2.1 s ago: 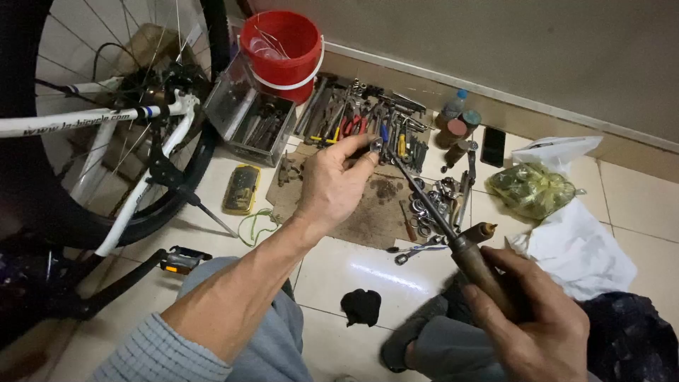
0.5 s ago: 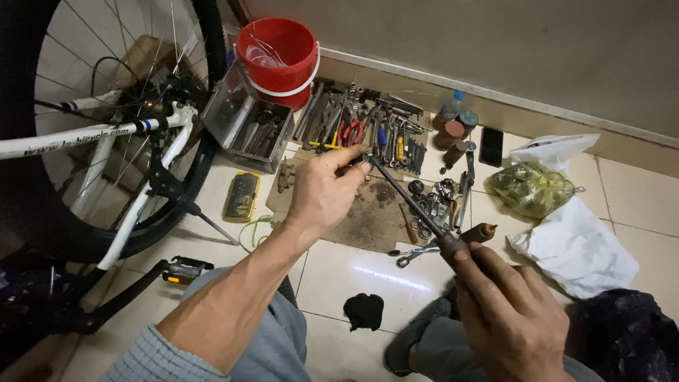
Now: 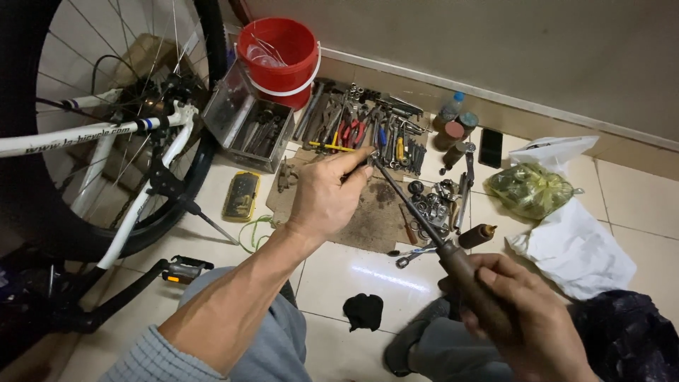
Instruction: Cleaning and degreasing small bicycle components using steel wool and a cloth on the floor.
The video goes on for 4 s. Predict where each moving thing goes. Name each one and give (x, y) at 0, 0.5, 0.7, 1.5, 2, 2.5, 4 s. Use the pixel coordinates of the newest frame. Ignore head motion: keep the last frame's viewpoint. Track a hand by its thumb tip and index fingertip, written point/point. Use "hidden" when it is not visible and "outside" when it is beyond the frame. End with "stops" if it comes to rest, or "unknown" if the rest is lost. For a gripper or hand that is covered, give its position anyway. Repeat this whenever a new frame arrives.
wooden-handled screwdriver: (446, 250) (445, 251) (447, 249) (444, 255) (452, 261) (484, 252) (452, 259)
left hand: (366, 173)/(370, 146) (366, 173)/(371, 148) (367, 173)/(371, 148) (367, 175)/(376, 151) (370, 178)/(377, 152) (366, 160)/(372, 144) (381, 172)/(386, 150)
right hand: (490, 280)/(459, 265) (484, 273)/(460, 261) (466, 289)/(463, 278) (463, 292)/(448, 279) (493, 270)/(447, 270) (449, 277)/(443, 269) (456, 321)/(466, 270)

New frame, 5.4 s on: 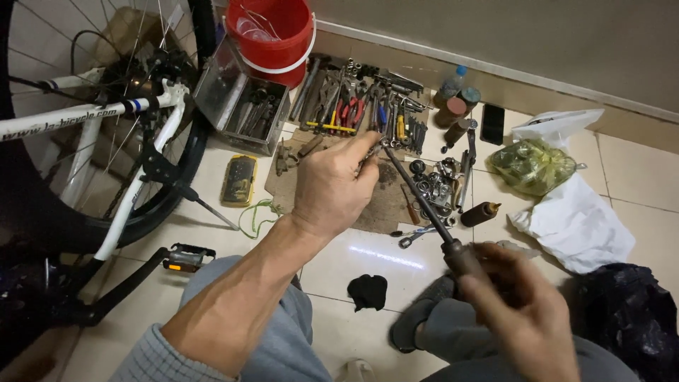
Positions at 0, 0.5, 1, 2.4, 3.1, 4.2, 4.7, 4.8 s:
wooden-handled screwdriver: (450, 244) (452, 246) (448, 244) (453, 249) (465, 253) (428, 254) (429, 257) (432, 259)
left hand: (367, 160)/(375, 133) (368, 162)/(378, 134) (367, 159)/(379, 129) (367, 159)/(379, 133) (370, 148)/(373, 115) (396, 151)/(400, 148) (404, 158)/(401, 154) (404, 156)/(405, 151)
right hand: (465, 290)/(474, 251) (494, 260)/(461, 259) (464, 295)/(466, 270) (500, 265)/(459, 256) (494, 294)/(455, 255) (447, 280)/(423, 253) (447, 282)/(427, 258) (451, 283)/(429, 258)

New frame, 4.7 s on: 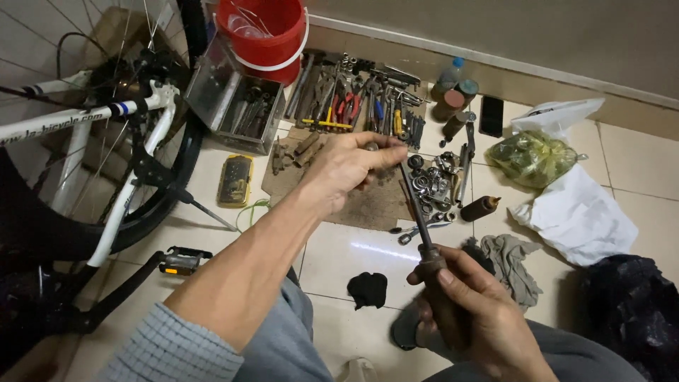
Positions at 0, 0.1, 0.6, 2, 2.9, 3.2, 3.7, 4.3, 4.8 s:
wooden-handled screwdriver: (429, 250) (432, 251) (448, 253) (465, 255) (442, 261) (442, 260) (451, 252) (442, 264) (445, 268)
small silver bicycle part: (373, 150) (376, 149) (384, 156) (390, 158) (391, 143) (392, 145) (397, 150) (402, 153) (397, 147)
left hand: (401, 152)/(399, 148) (401, 150)/(403, 145) (401, 140)/(401, 141) (397, 150)/(411, 137) (395, 145)/(406, 129) (397, 147)/(404, 132) (401, 159)/(404, 147) (406, 163)/(412, 152) (402, 156)/(408, 147)
right hand: (446, 274)/(426, 251) (450, 275)/(428, 251) (468, 276)/(435, 258) (473, 283)/(444, 258) (435, 300)/(436, 265) (435, 300)/(438, 264) (441, 293)/(454, 252) (457, 291)/(432, 281) (459, 297)/(433, 275)

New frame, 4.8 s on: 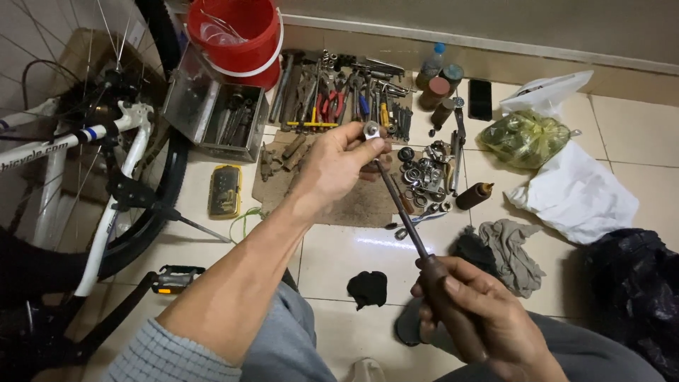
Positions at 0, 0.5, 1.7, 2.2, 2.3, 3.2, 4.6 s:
wooden-handled screwdriver: (425, 258) (451, 246) (394, 283) stops
small silver bicycle part: (373, 137) (372, 138) (357, 155) (342, 159) (341, 160) (364, 162) (407, 161)
steel wool pad: (469, 243) (469, 243) (469, 243) (460, 228) (460, 228) (508, 237) (640, 152)
left hand: (380, 145)/(385, 136) (378, 150)/(385, 135) (356, 166)/(359, 153) (338, 172)/(343, 159) (337, 172)/(342, 158) (358, 173)/(361, 163) (407, 174)/(419, 154)
right hand: (450, 283)/(424, 263) (458, 267)/(448, 263) (388, 290)/(397, 299) (461, 219)/(475, 229) (456, 235)/(475, 234) (518, 244)/(515, 234) (656, 175)/(666, 120)

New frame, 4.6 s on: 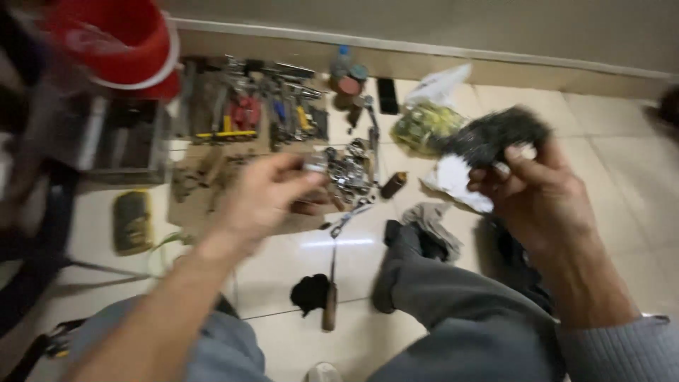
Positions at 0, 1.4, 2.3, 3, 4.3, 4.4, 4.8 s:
small silver bicycle part: (314, 168) (302, 186) (295, 183) (300, 187) (295, 174) (302, 186) (306, 183)
steel wool pad: (496, 138) (216, 136) (228, 138) (244, 134) (308, 146) (286, 157) (318, 139)
left hand: (315, 181)/(325, 159) (307, 199)/(316, 182) (295, 197)/(304, 175) (297, 204)/(308, 182) (297, 189)/(303, 170) (303, 198)/(311, 178) (304, 200)/(314, 175)
right hand: (513, 155)/(513, 109) (325, 172)/(322, 149) (332, 178)/(328, 157) (324, 171)/(321, 149) (340, 179)/(337, 143) (324, 184)/(319, 156) (342, 159)/(340, 135)

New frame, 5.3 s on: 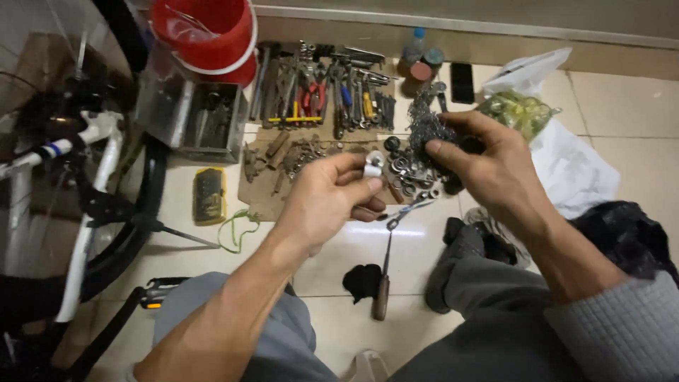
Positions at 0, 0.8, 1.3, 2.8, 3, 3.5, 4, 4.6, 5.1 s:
small silver bicycle part: (373, 168) (354, 153) (365, 153) (354, 164) (354, 154) (396, 162) (406, 171) (389, 164) (392, 160)
steel wool pad: (433, 136) (412, 159) (412, 151) (391, 254) stops
large black cloth: (488, 244) (488, 244) (488, 244) (480, 250) (478, 258) (618, 298) (492, 195) (384, 226) (391, 203)
left hand: (375, 188)/(382, 166) (362, 153)/(355, 149) (375, 155)/(368, 154) (355, 164)/(356, 150) (360, 164)/(359, 148) (399, 185)/(400, 155) (407, 199)/(413, 168) (393, 189)/(399, 164) (390, 181)/(403, 155)
right hand: (433, 149)/(431, 123) (405, 176)/(411, 152) (409, 158)/(415, 153) (473, 279)/(477, 267) (480, 276)/(486, 273) outside/(672, 284) (510, 186)/(517, 179) (451, 144)/(458, 116) (452, 140)/(444, 135)

